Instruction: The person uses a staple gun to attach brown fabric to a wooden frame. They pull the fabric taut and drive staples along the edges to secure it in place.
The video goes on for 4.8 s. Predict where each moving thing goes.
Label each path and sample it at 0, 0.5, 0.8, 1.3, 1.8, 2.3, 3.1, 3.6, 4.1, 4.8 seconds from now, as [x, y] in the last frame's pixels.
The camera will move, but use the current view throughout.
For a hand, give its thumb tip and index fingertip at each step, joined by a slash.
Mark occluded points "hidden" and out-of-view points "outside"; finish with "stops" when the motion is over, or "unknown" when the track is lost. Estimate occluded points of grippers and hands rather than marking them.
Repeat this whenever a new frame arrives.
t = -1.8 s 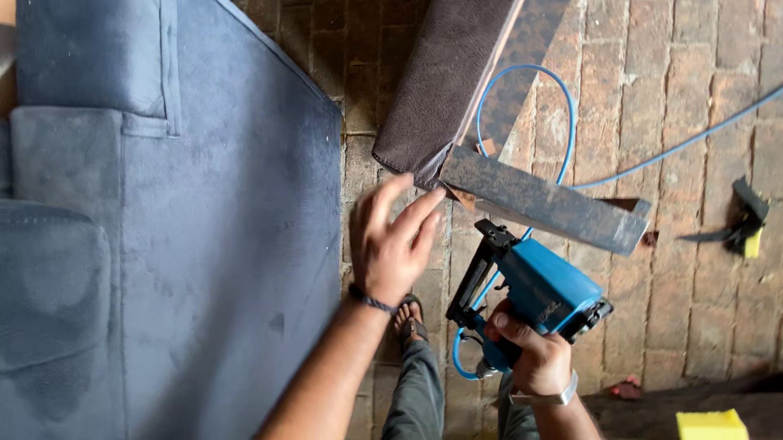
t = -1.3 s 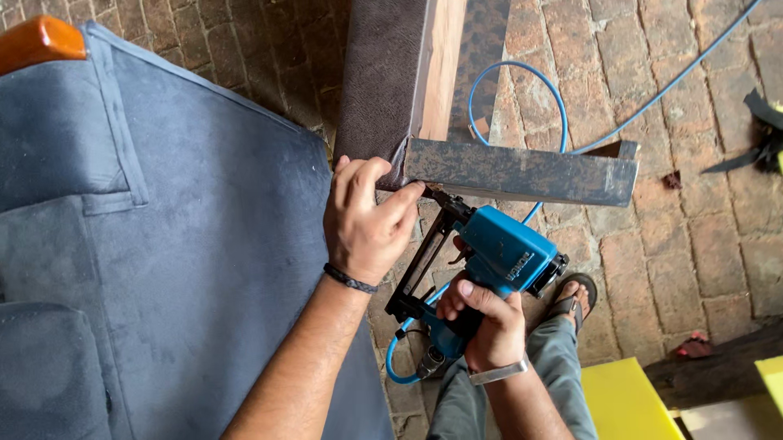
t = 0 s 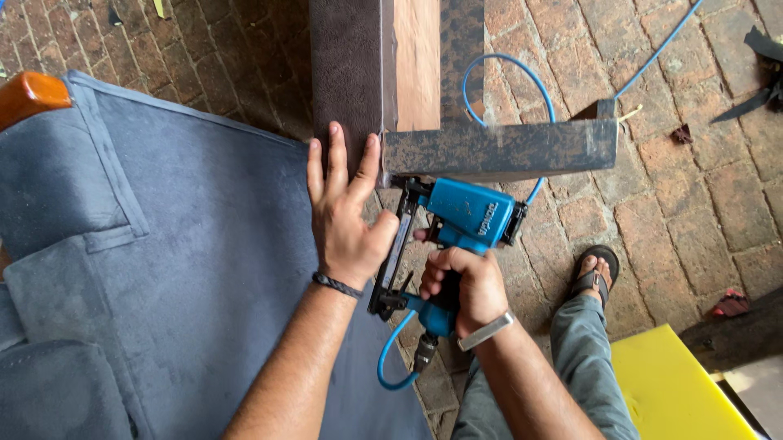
blue pneumatic staple gun: [449, 241] [448, 244] [447, 246] [447, 245] [413, 244] [410, 245] [428, 251] [450, 273] [541, 299] [773, 242]
blue air hose: [548, 104] [550, 106] [549, 107] [543, 108] [557, 94] [558, 88] [574, 86] [571, 79] [591, 104] outside
left hand: [380, 206]/[375, 135] [369, 199]/[374, 140] [374, 201]/[374, 138] [378, 202]/[377, 137] [374, 199]/[375, 137] [371, 198]/[374, 137] [369, 196]/[375, 137] [362, 200]/[377, 140] [365, 204]/[370, 136] [389, 221]/[381, 154]
right hand: [435, 255]/[421, 238] [436, 261]/[416, 238] [434, 258]/[416, 237] [434, 258]/[423, 242] [405, 258]/[423, 219] [402, 255]/[428, 222] [424, 267]/[443, 228] [450, 298]/[459, 253] [538, 332]/[543, 310] outside

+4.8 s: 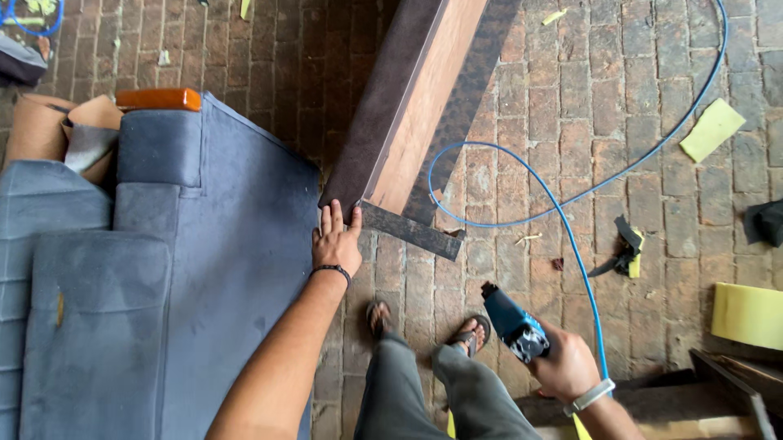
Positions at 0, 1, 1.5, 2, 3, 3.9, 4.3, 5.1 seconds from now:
blue pneumatic staple gun: [515, 325] [383, 256] [405, 223] [398, 227] [665, 303] outside outside outside
blue air hose: [559, 210] [487, 151] [462, 167] [452, 168] [568, 187] outside outside outside
left hand: [349, 244]/[360, 206] [358, 211]/[342, 190] [351, 208]/[340, 190] [349, 208]/[337, 188] [410, 199]/[406, 182] [622, 76]/[626, 45] outside outside
right hand: [531, 356]/[530, 321] [405, 264]/[386, 228] [407, 248]/[425, 235] [404, 246]/[416, 228] [624, 305]/[636, 299] outside outside outside

